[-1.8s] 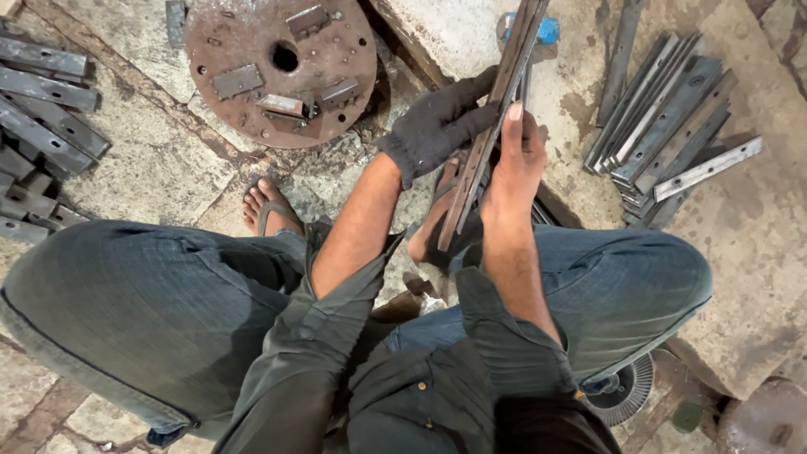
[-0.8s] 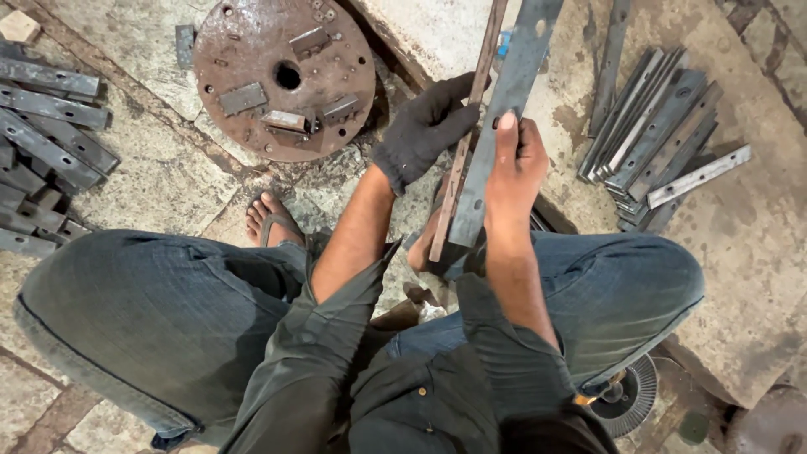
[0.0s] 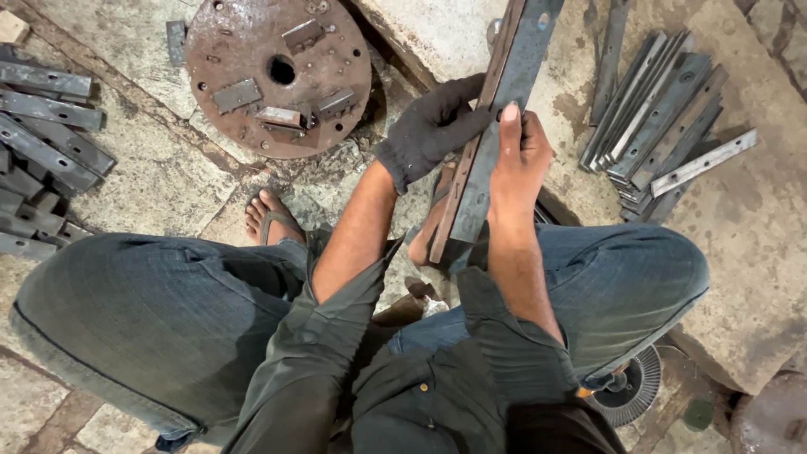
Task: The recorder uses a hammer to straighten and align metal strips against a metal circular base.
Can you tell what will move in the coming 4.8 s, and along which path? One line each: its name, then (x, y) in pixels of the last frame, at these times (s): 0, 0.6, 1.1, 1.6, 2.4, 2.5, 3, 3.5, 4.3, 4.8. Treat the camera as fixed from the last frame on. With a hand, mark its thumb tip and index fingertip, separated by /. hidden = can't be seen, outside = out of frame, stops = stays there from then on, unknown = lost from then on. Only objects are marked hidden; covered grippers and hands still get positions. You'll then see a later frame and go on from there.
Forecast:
grey flat metal strip with holes: (509, 101) (508, 103) (497, 116) (452, 117) (330, 95) (329, 93) (323, 88) (321, 89) (331, 116) (319, 85)
rusty brown straight bar: (477, 120) (476, 121) (466, 131) (414, 160) (339, 140) (329, 137) stops
blue-headed hammer with steel handle: (512, 99) (512, 99) (512, 99) (512, 99) (512, 99) (512, 99) (510, 90) (341, 65) (344, 81) (338, 65)
left hand: (489, 116)/(488, 75) (486, 115)/(483, 76) (475, 113)/(476, 74) (426, 174)/(419, 157) (375, 149)/(363, 150) (365, 146)/(360, 153) (347, 117)/(350, 136) (342, 112)/(352, 131) (367, 170)/(373, 186) (351, 133)/(360, 150)
right hand: (513, 109)/(502, 137) (505, 113)/(496, 132) (495, 127)/(489, 116) (449, 140)/(452, 125) (342, 117)/(348, 103) (371, 105)/(381, 84) (502, 120)/(515, 120) (337, 108)/(356, 103) (338, 127)/(360, 123) (331, 111)/(353, 108)

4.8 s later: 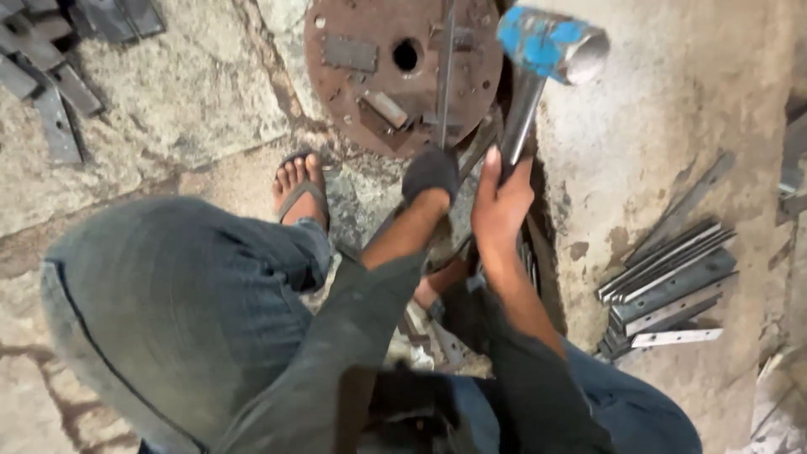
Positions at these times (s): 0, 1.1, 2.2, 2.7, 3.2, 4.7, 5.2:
grey flat metal strip with holes: (446, 76) (434, 111) (446, 67) (436, 110) (429, 97) (441, 99) (435, 67)
blue-headed hammer with steel handle: (523, 107) (483, 105) (475, 103) (469, 97) (469, 93) (497, 107) (460, 98)
left hand: (447, 146)/(439, 162) (439, 186)/(430, 198) (455, 140)/(443, 153) (436, 169)/(432, 184) (435, 171)/(428, 184) (441, 181)/(434, 190) (445, 136)/(436, 149)
right hand: (485, 146)/(497, 148) (466, 139)/(477, 146) (470, 140)/(482, 145) (463, 130)/(474, 139) (459, 134)/(473, 142) (468, 137)/(476, 151) (463, 127)/(472, 135)

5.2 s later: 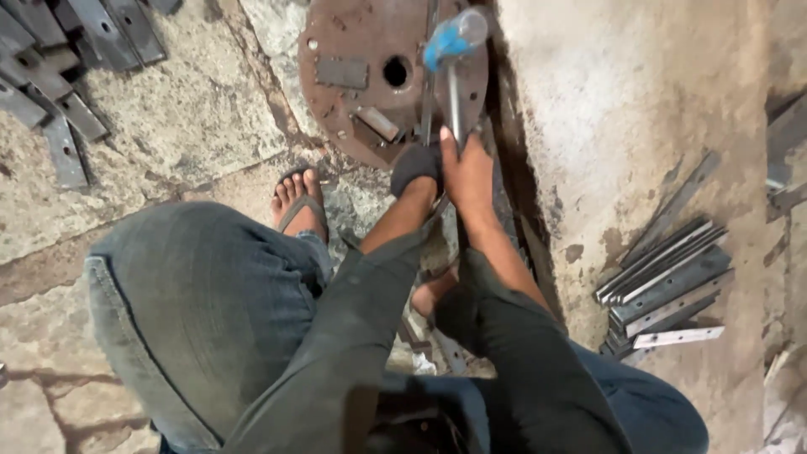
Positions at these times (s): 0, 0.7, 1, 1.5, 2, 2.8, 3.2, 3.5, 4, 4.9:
grey flat metal strip with holes: (427, 81) (421, 89) (451, 118) (543, 147) (608, 197) (618, 220) (632, 230) (638, 234) stops
rusty brown straight bar: hidden (466, 175) (466, 175) (466, 175) (463, 206) (479, 197) (569, 208) (595, 227) stops
blue-headed hammer with steel handle: (454, 98) (488, 135) (571, 166) (699, 195) stops
left hand: (440, 145)/(431, 158) (427, 175)/(418, 189) (440, 178)/(419, 181) (499, 212)/(477, 202) (473, 216)/(454, 207) (473, 221)/(467, 213) (595, 208)/(609, 180) (632, 218)/(635, 191) (635, 222)/(638, 193) (642, 225)/(639, 196)
right hand: (456, 133)/(466, 141) (473, 174)/(475, 187) (552, 183)/(564, 188) (542, 172)/(549, 165) (614, 211)/(608, 193) (621, 239)/(614, 217) (637, 235)/(634, 223) (648, 236)/(643, 226) stops

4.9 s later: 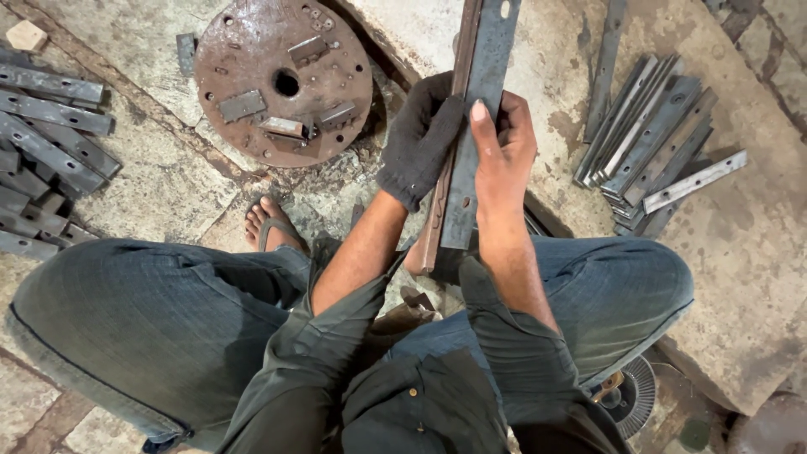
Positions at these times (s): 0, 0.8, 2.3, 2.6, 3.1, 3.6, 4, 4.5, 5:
left hand: (459, 103)/(456, 80) (459, 102)/(457, 79) (446, 96)/(445, 76) (445, 97)/(445, 75) (444, 97)/(444, 74) (443, 96)/(442, 73) (443, 98)/(441, 75) (458, 106)/(450, 75) (456, 104)/(449, 61)
right hand: (479, 108)/(483, 103) (479, 109)/(480, 101) (460, 113)/(483, 83) (461, 114)/(485, 84) (463, 114)/(486, 82) (461, 112)/(482, 82) (463, 115)/(476, 93) (483, 112)/(490, 91) (472, 115)/(480, 84)

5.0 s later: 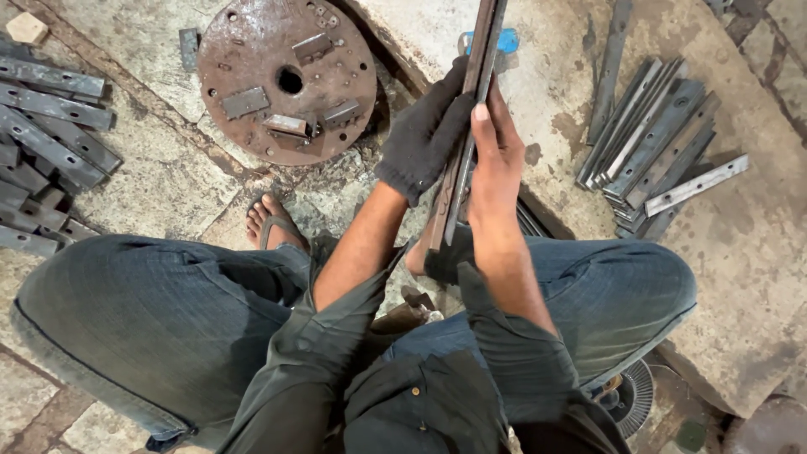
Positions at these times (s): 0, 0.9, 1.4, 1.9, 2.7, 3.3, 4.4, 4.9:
grey flat metal strip with holes: (479, 107) (486, 112) (486, 115) (484, 112) (448, 96) (431, 161) (445, 106) (472, 65)
rusty brown straight bar: (463, 120) (467, 126) (467, 126) (464, 127) (427, 130) (413, 203) stops
blue-headed hammer with steel handle: (504, 44) (504, 44) (504, 44) (504, 44) (504, 44) (504, 44) (493, 60) (510, 18)
left hand: (467, 101)/(461, 57) (474, 100)/(468, 60) (468, 100)/(468, 67) (468, 96)/(466, 66) (431, 127)/(424, 112) (396, 161)/(414, 181) (403, 157)/(405, 160) (453, 89)/(439, 92)
right hand: (482, 112)/(490, 81) (496, 117)/(498, 84) (494, 118)/(498, 86) (491, 116)/(495, 86) (437, 137)/(469, 99) (442, 172)/(423, 146) (499, 135)/(516, 134) (514, 115)/(520, 125)

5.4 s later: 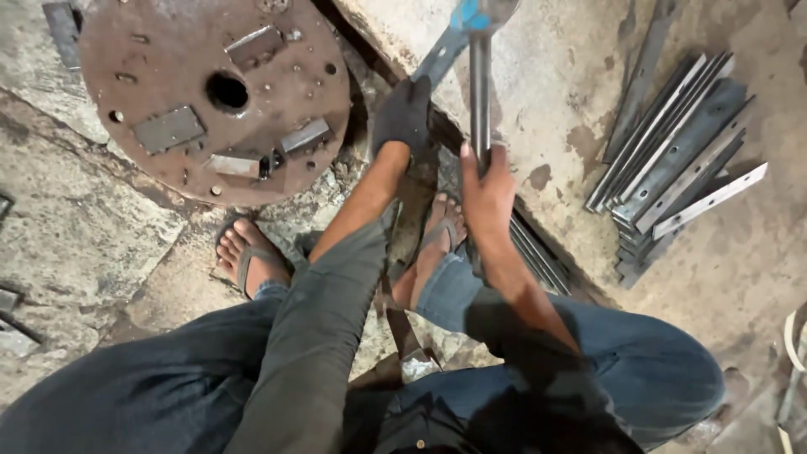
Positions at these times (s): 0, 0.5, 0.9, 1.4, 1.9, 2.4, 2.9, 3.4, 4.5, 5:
grey flat metal strip with holes: (446, 48) (448, 32) (456, 25) (458, 24) (459, 16) (455, 15) (456, 20) (445, 30) (447, 109) (447, 187)
rusty brown straight bar: (387, 246) (387, 246) (387, 246) (387, 246) (387, 246) (387, 246) (387, 246) (387, 246) (387, 246) (347, 212)
blue-headed hammer with steel handle: (480, 91) (480, 63) (516, 42) (544, 35) (551, 12) outside (493, 38) (472, 71) (519, 136) (519, 136)
left hand: (425, 75)/(414, 79) (423, 64)/(409, 84) (423, 63)/(410, 83) (421, 67)/(409, 90) (421, 63)/(408, 86) (419, 62)/(407, 85) (424, 60)/(411, 83) (420, 62)/(408, 80) (432, 227)/(412, 216) (356, 210)/(341, 201)
right hand: (468, 146)/(486, 141) (468, 130)/(483, 137) (492, 100)/(500, 114) (516, 65)/(527, 79) (548, 20)/(555, 32) (544, 8)/(552, 28) (472, 92)/(483, 108) (460, 118)/(473, 135) (431, 112)/(438, 113) (457, 223)/(426, 188)

